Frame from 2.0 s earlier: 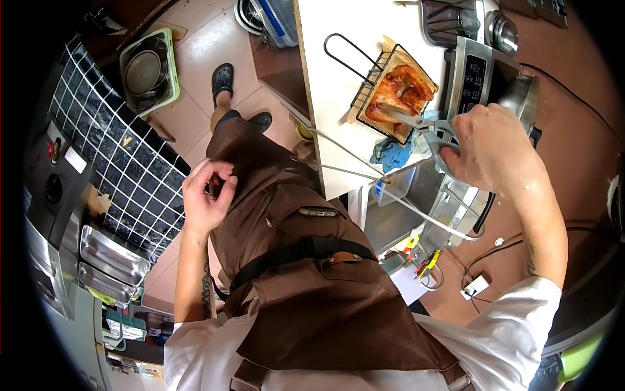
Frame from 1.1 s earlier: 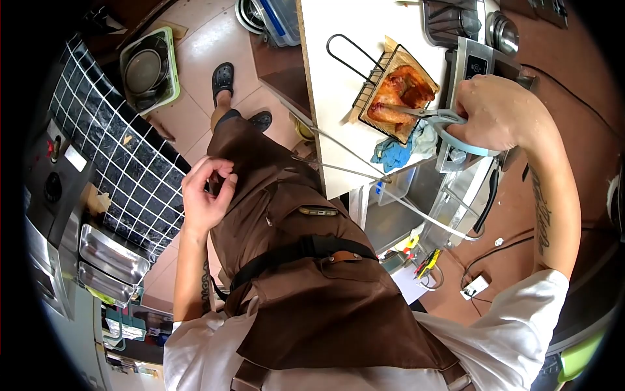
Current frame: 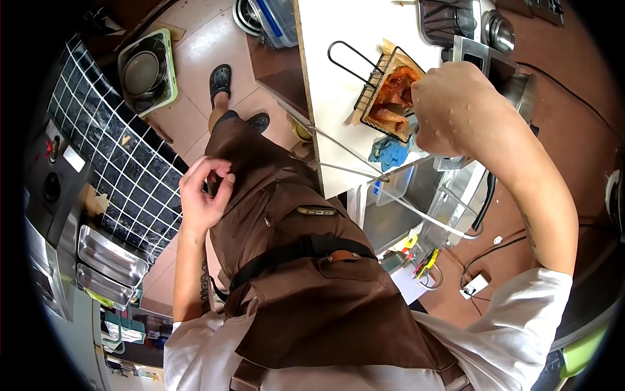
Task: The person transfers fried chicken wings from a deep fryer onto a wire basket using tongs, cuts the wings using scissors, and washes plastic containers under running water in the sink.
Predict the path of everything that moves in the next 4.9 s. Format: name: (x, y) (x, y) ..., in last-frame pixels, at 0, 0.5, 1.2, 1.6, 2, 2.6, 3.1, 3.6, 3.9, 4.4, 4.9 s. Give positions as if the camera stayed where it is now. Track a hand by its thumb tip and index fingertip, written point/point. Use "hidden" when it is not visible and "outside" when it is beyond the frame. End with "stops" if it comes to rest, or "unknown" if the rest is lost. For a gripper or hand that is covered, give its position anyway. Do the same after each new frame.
scissors with light blue handles: (410, 113) (405, 110) (419, 118) (436, 127) (435, 130) (427, 175) (407, 230) (395, 228) (395, 225) (402, 234) (373, 226)
left hand: (227, 176)/(225, 166) (227, 181)/(226, 170) (229, 193)/(228, 184) (240, 196)/(239, 186) (241, 194)/(240, 184) (241, 195)/(240, 185) (269, 197)/(269, 193) (292, 203)/(290, 196) (295, 207)/(291, 199) (303, 217)/(304, 210) (379, 267)/(370, 211)
right hand: (444, 125)/(450, 127) (438, 121)/(444, 119) (448, 119)/(446, 114) (463, 148)/(483, 137) (453, 153)/(472, 145) (440, 200)/(446, 194) (400, 237)/(403, 241) (392, 232)/(393, 236) (392, 227)/(388, 231) (410, 239)/(405, 236) (363, 267)/(381, 235)

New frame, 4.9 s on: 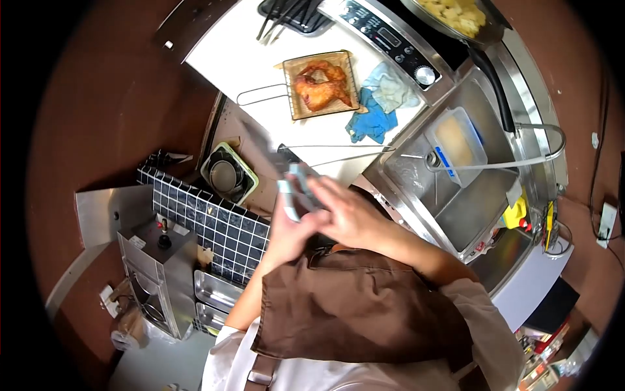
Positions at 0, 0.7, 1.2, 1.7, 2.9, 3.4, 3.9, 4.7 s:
scissors with light blue handles: (285, 178) (234, 303) (233, 260) (210, 279) hidden hidden hidden hidden
long thin metal tongs: (342, 152) (336, 151) (380, 115) (342, 83) outside hidden outside outside
large glazed chicken wing: (318, 90) (318, 90) (318, 90) (318, 90) outside hidden outside outside
left hand: (324, 214)/(302, 172) (243, 299)/(235, 311) (246, 255)/(236, 270) (196, 276)/(207, 273) (162, 14)/(161, 11) unknown
right hand: (312, 219)/(309, 184) (360, 159)/(349, 147) (390, 143)/(387, 123) (379, 78)/(378, 66) outside unknown

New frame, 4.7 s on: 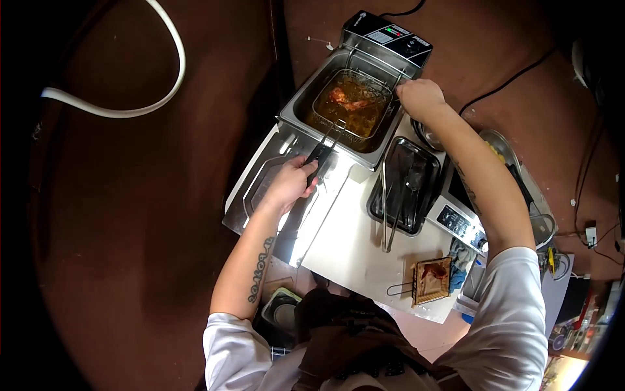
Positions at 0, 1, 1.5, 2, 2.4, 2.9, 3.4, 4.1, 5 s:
long thin metal tongs: (389, 92) (406, 154) (467, 271) (497, 290) (503, 277) (504, 278) (518, 244) (520, 230) outside
left hand: (316, 163)/(319, 166) (354, 297)/(353, 286) (328, 315)/(325, 317) (376, 327)/(369, 324) (348, 335)/(342, 333) (355, 329)/(352, 327) (378, 345)/(374, 343) (412, 349)/(406, 349) outside
right hand: (409, 99)/(406, 99) (420, 177)/(423, 171) (460, 303)/(460, 298) (492, 297)/(491, 300) (497, 286)/(497, 288) (500, 292)/(499, 293) (522, 255)/(523, 250) (523, 243)/(523, 242) (430, 375)/(417, 371)

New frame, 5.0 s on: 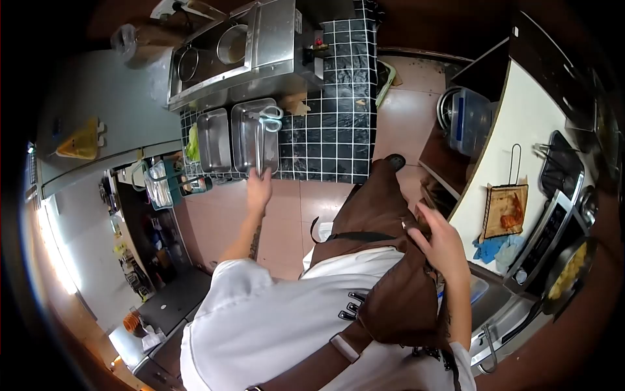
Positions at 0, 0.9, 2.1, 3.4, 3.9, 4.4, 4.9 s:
clear plastic container with blue clips: (476, 288) (476, 288) (440, 310) (447, 313) (452, 326) (447, 303) (451, 313)
clear lid with blue rim: (477, 274) (477, 274) (477, 274) (464, 276) (476, 318) (490, 311) (483, 291)
left hand: (268, 169)/(261, 172) (336, 190)/(329, 188) (444, 314)/(447, 312) (456, 260)/(457, 253) (474, 307)/(476, 303) (478, 304)/(483, 304) (455, 287)/(464, 294)
right hand: (414, 230)/(422, 204) (471, 343)/(475, 351) (425, 329)/(421, 329) (422, 330)/(423, 330) (425, 343)/(425, 342) (420, 320)/(419, 322) (429, 315)/(424, 315)

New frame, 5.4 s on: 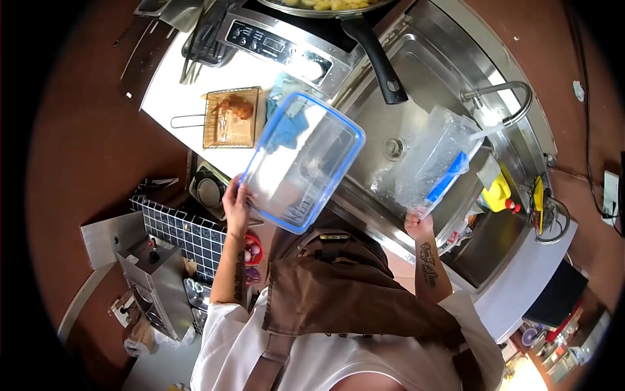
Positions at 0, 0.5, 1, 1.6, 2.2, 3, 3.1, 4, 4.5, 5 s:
clear plastic container with blue clips: (437, 161) (410, 149) (421, 168) (420, 175) (428, 155) (410, 122) (427, 142) (357, 198) (434, 165) (435, 159)
clear lid with blue rim: (302, 162) (277, 139) stops
left hand: (245, 183)/(247, 175) (218, 169)/(210, 161) (249, 195)/(240, 182) (313, 206)/(311, 186) (323, 215)/(324, 198) (333, 225)/(333, 209) (335, 226)/(334, 210) (320, 227)/(313, 198) (375, 153)/(379, 151) (415, 172)/(409, 172)
right hand: (418, 205)/(417, 209) (421, 190)/(422, 186) (429, 210)/(431, 214) (437, 213)/(438, 217) (433, 203)/(429, 199) (417, 181)/(416, 183) (415, 191)/(414, 193) (399, 221)/(391, 215) (459, 201)/(456, 201) (448, 204)/(443, 204)

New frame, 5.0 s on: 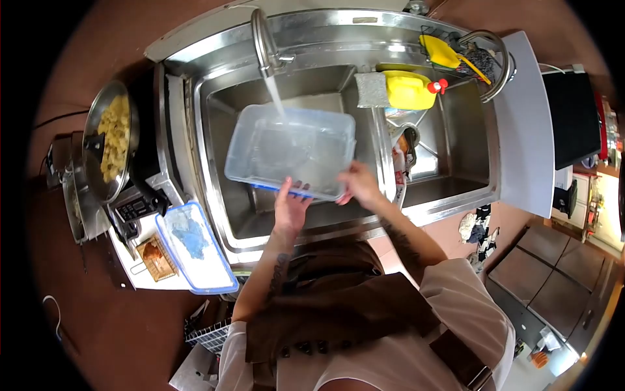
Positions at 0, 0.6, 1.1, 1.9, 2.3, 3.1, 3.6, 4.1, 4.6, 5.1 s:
clear plastic container with blue clips: (290, 152) (286, 155) (292, 157) (290, 150) (297, 148) (302, 142) (300, 143) (316, 143) (308, 152) (305, 147)
silver scouring sponge: (371, 89) (370, 89) (297, 146) hidden hidden (319, 159) (317, 168) (314, 177) (312, 186) hidden
left hand: (283, 180)/(290, 179) (272, 179)/(252, 169) (276, 170)/(259, 153) (284, 163)/(263, 147) (282, 162)/(269, 149) (287, 151)/(276, 146) (281, 151)/(276, 146) (290, 152)/(282, 146) (297, 154)/(282, 142) (290, 153)/(280, 145)
right hand: (338, 174)/(338, 175) (377, 91)/(381, 74) (289, 145)/(286, 127) (305, 143)/(300, 129) (273, 141)/(279, 129) (318, 161)/(318, 158) (270, 161)/(268, 152) (290, 132)/(281, 139) (315, 185)/(314, 185) (277, 150)/(279, 140)

